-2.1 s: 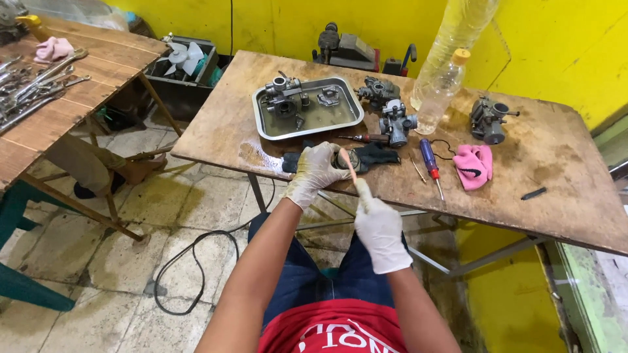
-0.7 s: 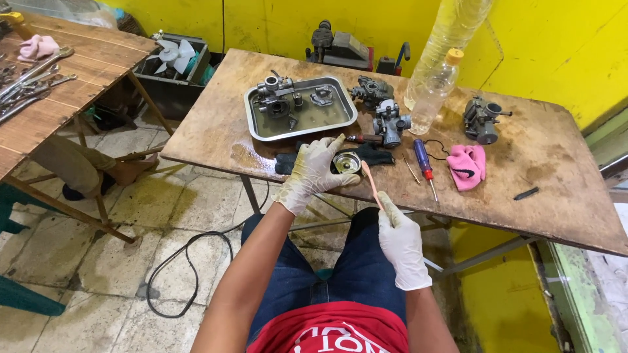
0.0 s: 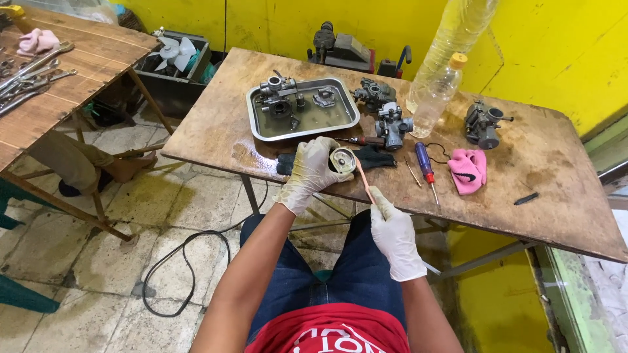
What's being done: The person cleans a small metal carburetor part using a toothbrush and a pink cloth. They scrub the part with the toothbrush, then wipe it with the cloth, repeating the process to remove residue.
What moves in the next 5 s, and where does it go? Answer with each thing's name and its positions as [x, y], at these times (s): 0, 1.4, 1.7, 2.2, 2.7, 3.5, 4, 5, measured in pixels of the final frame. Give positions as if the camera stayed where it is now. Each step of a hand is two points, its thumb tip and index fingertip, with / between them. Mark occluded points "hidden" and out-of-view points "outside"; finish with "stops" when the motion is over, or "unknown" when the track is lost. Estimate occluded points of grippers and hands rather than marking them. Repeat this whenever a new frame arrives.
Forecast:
pink toothbrush: [369, 190] [367, 181] [358, 183] [358, 181] [359, 180] [365, 183] [359, 181] [357, 177]
left hand: [353, 181]/[339, 148] [349, 179]/[338, 152] [348, 177]/[337, 154] [348, 172]/[337, 154] [349, 177]/[337, 154] [351, 177]/[336, 155] [348, 175]/[335, 156] [354, 184]/[336, 127]
right hand: [372, 209]/[371, 188] [374, 198]/[369, 181] [367, 202]/[361, 185] [364, 197]/[358, 179] [368, 200]/[362, 181] [376, 202]/[368, 183] [364, 194]/[360, 179] [361, 199]/[357, 179]

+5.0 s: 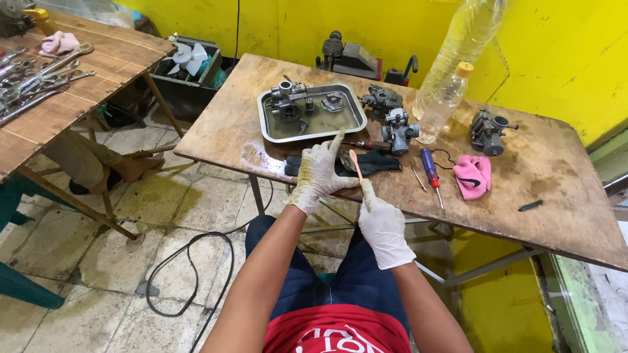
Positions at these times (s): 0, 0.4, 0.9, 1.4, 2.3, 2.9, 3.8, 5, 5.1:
pink toothbrush: [362, 180] [361, 182] [352, 189] [353, 190] [361, 183] [371, 185] [377, 166] [369, 173] [369, 173]
pink cloth with black logo: [472, 176] [472, 176] [472, 176] [472, 176] [472, 176] [472, 176] [472, 176] [510, 156] [483, 149]
left hand: [359, 187]/[343, 131] [354, 182]/[346, 152] [350, 179]/[342, 157] [348, 181]/[342, 157] [352, 182]/[344, 156] [350, 183]/[344, 156] [356, 173]/[343, 140] [353, 166]/[338, 139] [353, 166]/[338, 140]
right hand: [366, 202]/[362, 182] [367, 205]/[363, 182] [358, 210]/[353, 189] [361, 211]/[356, 191] [368, 201]/[363, 182] [382, 203]/[379, 187] [376, 192]/[376, 164] [522, 179]/[546, 166] [505, 150]/[487, 127]

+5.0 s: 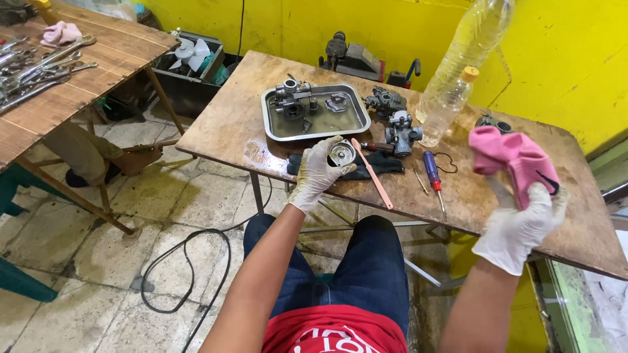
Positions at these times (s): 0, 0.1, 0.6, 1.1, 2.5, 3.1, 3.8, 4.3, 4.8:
round metal carburetor bowl: [341, 154] [342, 155] [333, 160] [328, 163] [336, 160] [332, 162] [326, 161] [334, 162] [334, 160]
pink cloth with black logo: [515, 162] [491, 153] [343, 156] [335, 159] [348, 152] [353, 157] [333, 169] [352, 174] [357, 172]
left hand: [357, 167]/[342, 140] [357, 167]/[343, 141] [355, 170]/[345, 142] [348, 166]/[342, 157] [330, 141]/[330, 155] [329, 138]/[332, 147] [328, 139]/[329, 135] [324, 149]/[328, 143] [323, 147]/[326, 142]
right hand: [527, 184]/[551, 173] [515, 155]/[497, 131] [360, 161]/[356, 148] [343, 173]/[342, 157] [325, 179]/[349, 130] [338, 167]/[345, 151] [330, 169]/[330, 155] [350, 171]/[348, 151] [351, 155]/[348, 149]

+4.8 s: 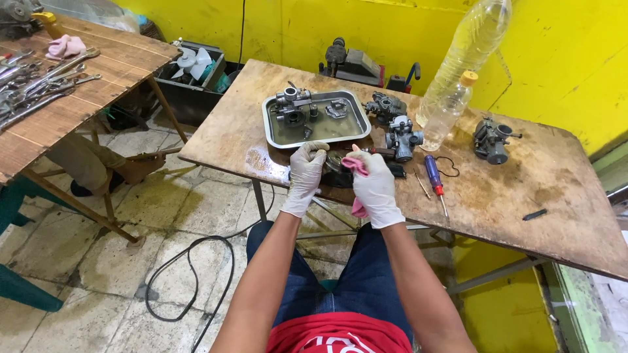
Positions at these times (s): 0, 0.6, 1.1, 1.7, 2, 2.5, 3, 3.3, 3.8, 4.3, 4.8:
round metal carburetor bowl: [335, 165] [336, 168] [336, 171] [336, 172] [340, 172] [334, 167] [336, 163] [337, 160] [338, 155] [334, 155] [329, 152]
pink cloth with black logo: [357, 176] [354, 181] [359, 200] [354, 197] [361, 186] [349, 187] [340, 179] [334, 174] [342, 176] [357, 169] [343, 177]
left hand: [323, 153]/[326, 148] [328, 156]/[332, 150] [328, 158]/[335, 153] [328, 160]/[334, 154] [330, 162]/[336, 157] [333, 160]/[339, 155] [326, 151]/[331, 139] [324, 149]/[335, 139] [343, 158]/[339, 144] [331, 149]/[329, 140] [323, 147]/[321, 137]
right hand: [351, 160]/[348, 154] [344, 161]/[345, 153] [341, 168]/[339, 161] [340, 167]/[337, 164] [353, 164]/[348, 158] [350, 175]/[339, 159] [333, 154]/[331, 138] [326, 154]/[327, 132] [346, 133]/[343, 139] [366, 141]/[381, 120] [344, 203]/[343, 151]

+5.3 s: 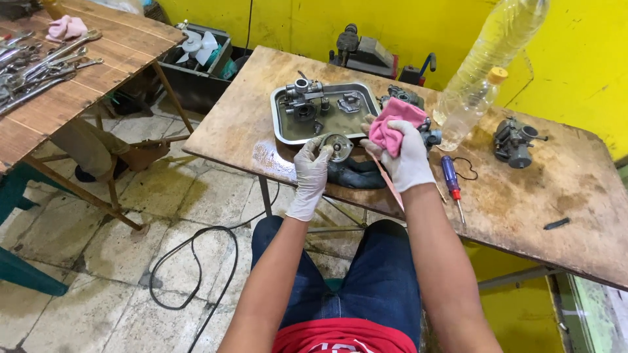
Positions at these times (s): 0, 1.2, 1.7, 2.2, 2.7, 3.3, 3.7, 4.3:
pink cloth with black logo: [394, 125] [359, 101] [366, 104] [354, 96] [359, 66] [352, 83] [357, 78] [357, 80]
right hand: [385, 121]/[389, 116] [385, 73]/[354, 82] [359, 90]/[366, 90] [342, 68]/[353, 84] [347, 71]/[350, 70] [339, 69]/[349, 68] [347, 80]/[358, 59] [345, 92]/[353, 67]

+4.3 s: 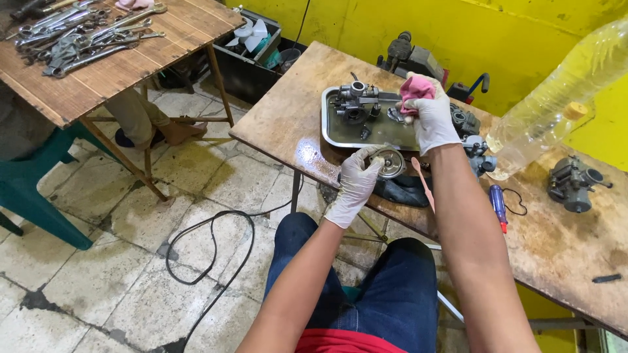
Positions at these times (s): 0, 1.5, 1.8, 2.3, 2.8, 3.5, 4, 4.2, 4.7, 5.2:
round metal carburetor bowl: [389, 163] [388, 163] [387, 163] [387, 162] [382, 165] [383, 168] [376, 162] [362, 160] [366, 164] [358, 163]
pink cloth with black logo: [416, 93] [422, 90] [424, 90] [429, 112] [405, 167] [399, 163] [395, 167] [397, 180] [376, 161] [380, 174]
left hand: [386, 158]/[387, 147] [386, 157]/[387, 149] [386, 158]/[387, 149] [385, 158]/[385, 147] [383, 158]/[385, 148] [389, 158]/[386, 149] [378, 143]/[377, 143] [361, 140]/[367, 134] [363, 136]/[383, 142] [351, 140]/[371, 148]
right hand: [401, 104]/[414, 79] [403, 94]/[405, 96] [403, 92]/[405, 94] [434, 116]/[436, 96] [406, 163]/[399, 155] [388, 167]/[391, 164] [390, 167]/[389, 159] [403, 170]/[395, 181] [374, 161]/[377, 150] [367, 167]/[368, 164]

